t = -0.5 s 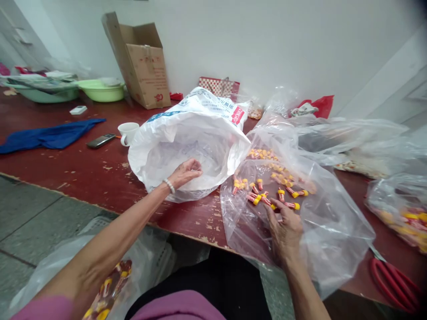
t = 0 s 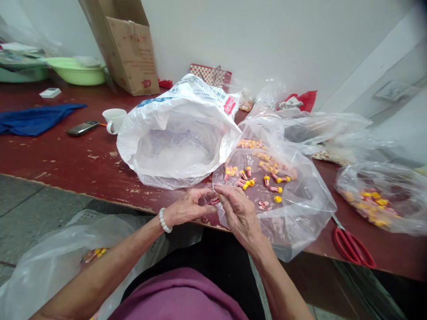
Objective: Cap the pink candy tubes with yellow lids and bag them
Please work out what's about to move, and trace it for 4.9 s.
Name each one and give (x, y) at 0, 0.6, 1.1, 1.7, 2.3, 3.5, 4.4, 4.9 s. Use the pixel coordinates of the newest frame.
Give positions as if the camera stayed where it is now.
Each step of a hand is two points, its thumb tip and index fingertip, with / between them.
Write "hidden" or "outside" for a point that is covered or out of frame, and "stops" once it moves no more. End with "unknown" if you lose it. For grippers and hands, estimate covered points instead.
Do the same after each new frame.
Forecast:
pink candy tube with yellow lid: (215, 200) (210, 205) (220, 207) (220, 225) (205, 225) (188, 232) hidden hidden
pink candy tube with yellow lid: hidden hidden (254, 185) (223, 227) (212, 230) (195, 231) hidden hidden
left hand: (217, 208)/(220, 202) (218, 215)/(219, 210) (227, 218)/(223, 218) (228, 236)/(223, 234) (218, 247)/(216, 238) (197, 208)/(201, 221) unknown
right hand: (225, 196)/(217, 187) (264, 183)/(258, 180) (256, 186)/(252, 185) (224, 190)/(222, 178) (222, 187)/(215, 183) (183, 246)/(190, 217) (240, 184)/(241, 180) (243, 184)/(244, 179)

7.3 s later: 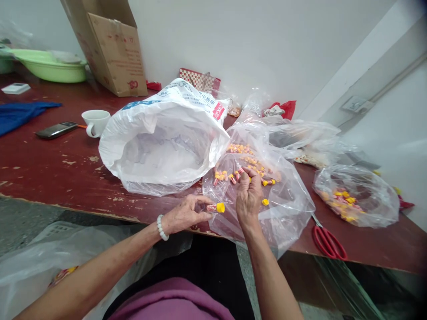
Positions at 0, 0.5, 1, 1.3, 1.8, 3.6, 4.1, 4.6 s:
pink candy tube with yellow lid: (216, 208) (214, 209) (218, 208) (223, 220) (211, 213) (143, 238) hidden hidden
pink candy tube with yellow lid: (239, 175) (225, 201) (227, 211) (232, 221) (220, 213) (156, 235) hidden hidden
left hand: (214, 216)/(217, 211) (214, 212)/(216, 208) (220, 223)/(223, 204) (216, 225)/(227, 209) (220, 225)/(219, 216) (162, 245)/(166, 240) unknown
right hand: (235, 177)/(233, 171) (224, 200)/(221, 196) (215, 213)/(215, 198) (239, 186)/(238, 174) (225, 213)/(227, 192) (209, 214)/(216, 189) (253, 183)/(252, 178) (247, 184)/(247, 184)

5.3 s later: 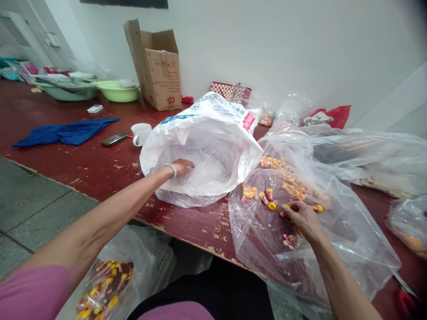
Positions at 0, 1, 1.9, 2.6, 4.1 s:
pink candy tube with yellow lid: (284, 212) (223, 228) (209, 195) (222, 168) (216, 227)
pink candy tube with yellow lid: (270, 204) (270, 204) (270, 204) (267, 196) (239, 230)
left hand: (189, 172)/(195, 169) (222, 215)/(225, 232) (213, 185)/(214, 202) (222, 173)/(229, 171) (237, 240)/(240, 239)
right hand: (282, 205)/(285, 210) (223, 242)/(224, 214) (278, 205)/(279, 198) (269, 200)/(267, 197) (216, 258)/(240, 218)

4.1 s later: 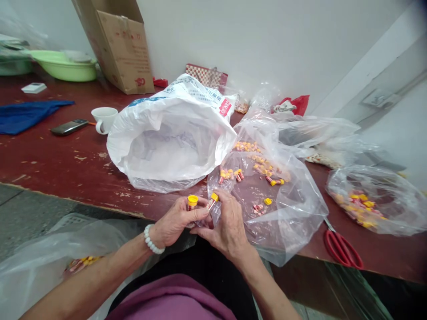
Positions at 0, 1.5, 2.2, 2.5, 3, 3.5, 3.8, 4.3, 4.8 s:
pink candy tube with yellow lid: hidden hidden hidden hidden hidden (241, 173) (241, 173) (245, 179) (248, 186)
pink candy tube with yellow lid: hidden hidden hidden hidden hidden (238, 174) (238, 174) (245, 181) (253, 189)
left hand: (211, 210)/(214, 210) (71, 275)/(65, 271) (168, 130)/(165, 124) unknown
right hand: (194, 230)/(214, 193) (218, 208)/(221, 200) (223, 207)/(223, 199) (222, 209)/(223, 198) (223, 206)/(223, 198) (224, 207)/(222, 200) (232, 201)/(229, 193) (235, 174)/(233, 174) (243, 183)/(246, 186)

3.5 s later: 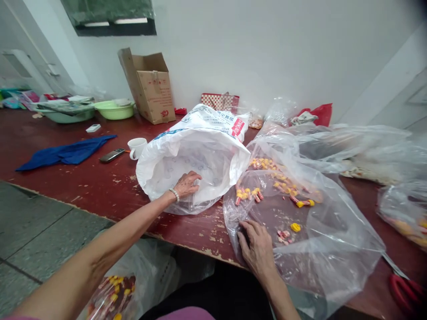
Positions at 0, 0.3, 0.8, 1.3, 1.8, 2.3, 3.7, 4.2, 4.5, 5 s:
pink candy tube with yellow lid: (259, 193) (259, 193) (263, 201) (267, 209) (228, 227) (226, 235) (206, 248) hidden hidden hidden
pink candy tube with yellow lid: (256, 196) (256, 196) (264, 204) (273, 212) (245, 237) (260, 233) (216, 251) hidden hidden hidden
pink candy tube with yellow lid: hidden hidden hidden hidden hidden hidden (246, 193) (246, 193) (246, 193) (251, 202)
left hand: (197, 186)/(202, 181) (193, 183)/(195, 167) (198, 196)/(196, 182) (215, 220)/(216, 211) (234, 240)/(236, 233) (230, 244)/(233, 237) (220, 265)/(220, 255) unknown
right hand: (242, 231)/(240, 223) (250, 226)/(246, 216) (252, 195)/(250, 194) (262, 205)/(266, 209) (234, 231)/(234, 227) (257, 226)/(257, 216) (220, 264)/(238, 227) (260, 214)/(259, 203) (250, 195)/(247, 192) (250, 204)/(246, 205)

